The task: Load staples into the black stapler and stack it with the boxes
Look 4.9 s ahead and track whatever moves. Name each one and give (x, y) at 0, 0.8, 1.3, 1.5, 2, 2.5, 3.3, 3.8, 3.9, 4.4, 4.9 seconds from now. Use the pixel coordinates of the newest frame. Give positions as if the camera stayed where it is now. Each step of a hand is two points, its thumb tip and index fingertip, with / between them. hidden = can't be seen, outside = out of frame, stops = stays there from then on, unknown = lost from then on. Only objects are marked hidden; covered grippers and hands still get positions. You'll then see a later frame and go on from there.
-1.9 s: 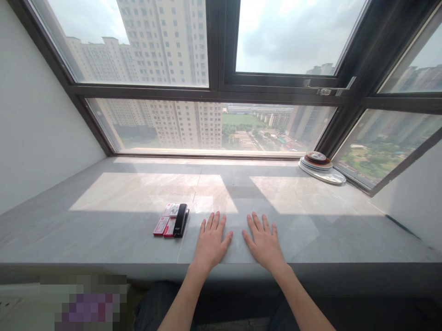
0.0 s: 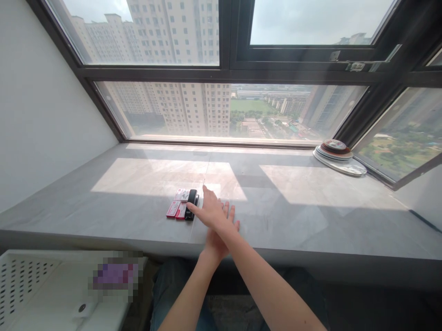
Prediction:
black stapler: (191, 203) (241, 197) (253, 203) stops
pink staple box: (181, 211) (181, 211) (181, 211) (183, 209) (237, 221) (252, 220) (238, 221) (236, 222) (238, 221) (247, 223) (247, 226)
left hand: (236, 223)/(237, 206) (240, 223)/(240, 208) (222, 217)/(219, 202) (192, 218)/(183, 205) (231, 225)/(234, 210) (237, 225)/(239, 208) (233, 227)/(234, 217) (239, 227)/(239, 220) (238, 227)/(238, 220) (242, 230)/(243, 218) (237, 211)/(235, 205)
right hand: (191, 204)/(204, 187) (242, 196)/(240, 190) (285, 205)/(273, 200) (281, 214)/(274, 208) (251, 217)/(248, 221) (265, 215)/(269, 219) (247, 218)/(247, 216) (241, 222)/(240, 224) (244, 221)/(242, 223) (255, 229)/(253, 223) (244, 221)/(243, 221)

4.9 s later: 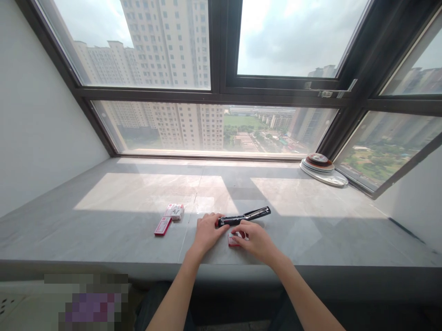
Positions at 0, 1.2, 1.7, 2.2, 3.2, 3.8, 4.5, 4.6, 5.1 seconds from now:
black stapler: (242, 218) (247, 224) (233, 224) (242, 226) (237, 229) stops
pink staple box: (163, 226) (163, 226) (163, 226) (163, 226) (162, 224) (218, 235) (228, 236) stops
pink staple box: (170, 211) (170, 211) (170, 211) (170, 211) (170, 211) (170, 211) (170, 211) (170, 211) (209, 232)
left hand: (227, 225)/(225, 220) (229, 232)/(228, 226) (229, 233)/(226, 229) (233, 252)/(253, 246) (167, 224)/(157, 217) (223, 244)/(218, 229) (174, 204)/(181, 196) (171, 210)/(175, 201) (210, 241)/(210, 224)
right hand: (233, 236)/(233, 236) (259, 224)/(258, 228) (234, 226)/(237, 222) (249, 216)/(248, 218) (238, 227)/(244, 235) stops

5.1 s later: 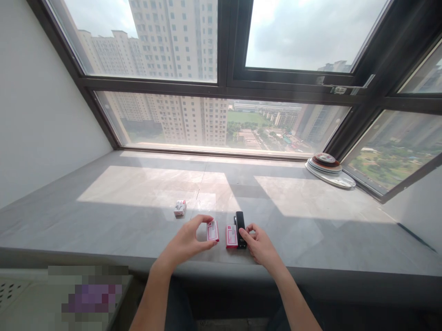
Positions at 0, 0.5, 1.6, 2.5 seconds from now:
black stapler: (240, 229) (242, 231) (264, 225) (307, 207)
pink staple box: (232, 242) (232, 242) (257, 238) (299, 217)
pink staple box: (231, 235) (231, 235) (256, 233) (297, 215)
pink staple box: (212, 231) (232, 234) (254, 227) (296, 211)
small white patterned box: (180, 208) (180, 208) (250, 214) (291, 202)
left hand: (213, 240)/(213, 222) (221, 224)/(218, 213) (249, 212)/(244, 214) (266, 218)/(262, 210)
right hand: (242, 229)/(247, 236) (246, 231)/(248, 232) (259, 244)/(258, 236) (295, 224)/(293, 218)

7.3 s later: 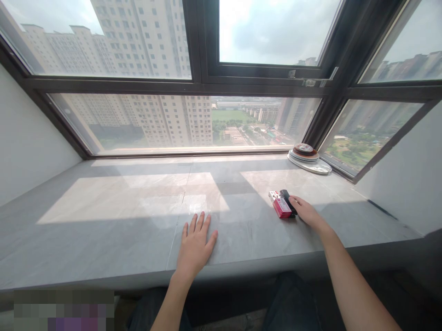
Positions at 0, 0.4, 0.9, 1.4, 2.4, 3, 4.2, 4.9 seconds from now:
black stapler: hidden (257, 208) (228, 215) (238, 221) (239, 224) (217, 221) (235, 222) (235, 221)
pink staple box: hidden (250, 219) hidden hidden (206, 217) (221, 242) (222, 240) (218, 241)
pink staple box: hidden (250, 216) (210, 222) (179, 217) stops
pink staple box: hidden (250, 210) (208, 216) (184, 215) (163, 238) stops
small white patterned box: hidden (245, 200) (208, 203) stops
left hand: (215, 232)/(212, 216) (215, 231)/(211, 217) (214, 220)/(198, 208) (189, 214)/(178, 208) (209, 222)/(204, 211) (217, 251)/(220, 231) (215, 249)/(217, 239) (212, 248)/(215, 237)

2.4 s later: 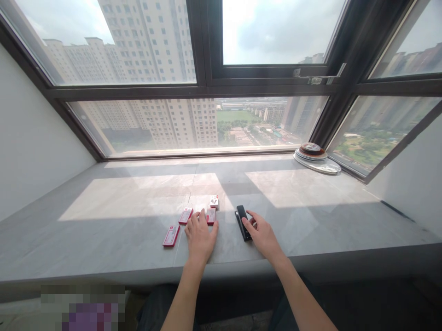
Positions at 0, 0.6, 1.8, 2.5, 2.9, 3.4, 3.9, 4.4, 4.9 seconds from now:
black stapler: (243, 222) (222, 220) (239, 221) (240, 220) (241, 218) (240, 220) (241, 220) (239, 219) (222, 217)
pink staple box: (211, 216) (225, 240) (227, 238) (223, 239) (218, 239) (219, 238) (229, 236) stops
left hand: (214, 221)/(209, 210) (222, 249)/(225, 230) (220, 247)/(221, 237) (217, 246)/(219, 235) (217, 245)/(219, 234) (214, 244)/(217, 235) (218, 233)/(217, 240) (224, 228)/(223, 226) (229, 233)/(225, 230)
right hand: (247, 218)/(246, 212) (216, 223)/(219, 217) (235, 235)/(237, 240) (232, 227)/(230, 224) (221, 223)/(220, 223) (223, 238)/(222, 239) (242, 234)/(243, 241) (252, 216)/(251, 212) (222, 220)/(228, 217)

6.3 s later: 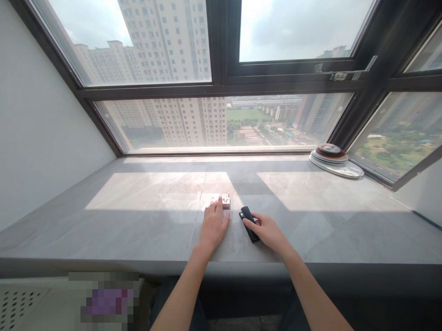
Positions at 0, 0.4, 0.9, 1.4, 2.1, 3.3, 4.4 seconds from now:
black stapler: (249, 224) (243, 224) (192, 219) stops
pink staple box: (215, 201) (220, 213) hidden hidden (179, 208) stops
small white patterned box: (225, 200) (229, 213) (186, 209) (181, 206) (185, 208) stops
left hand: (228, 214)/(224, 198) (232, 226)/(234, 212) (186, 221)/(191, 212) (181, 217)/(185, 208) (239, 230)/(240, 215) unknown
right hand: (247, 220)/(246, 221) (242, 224)/(239, 216) (193, 220)/(191, 217) (189, 216)/(190, 210) (255, 230)/(254, 214) unknown

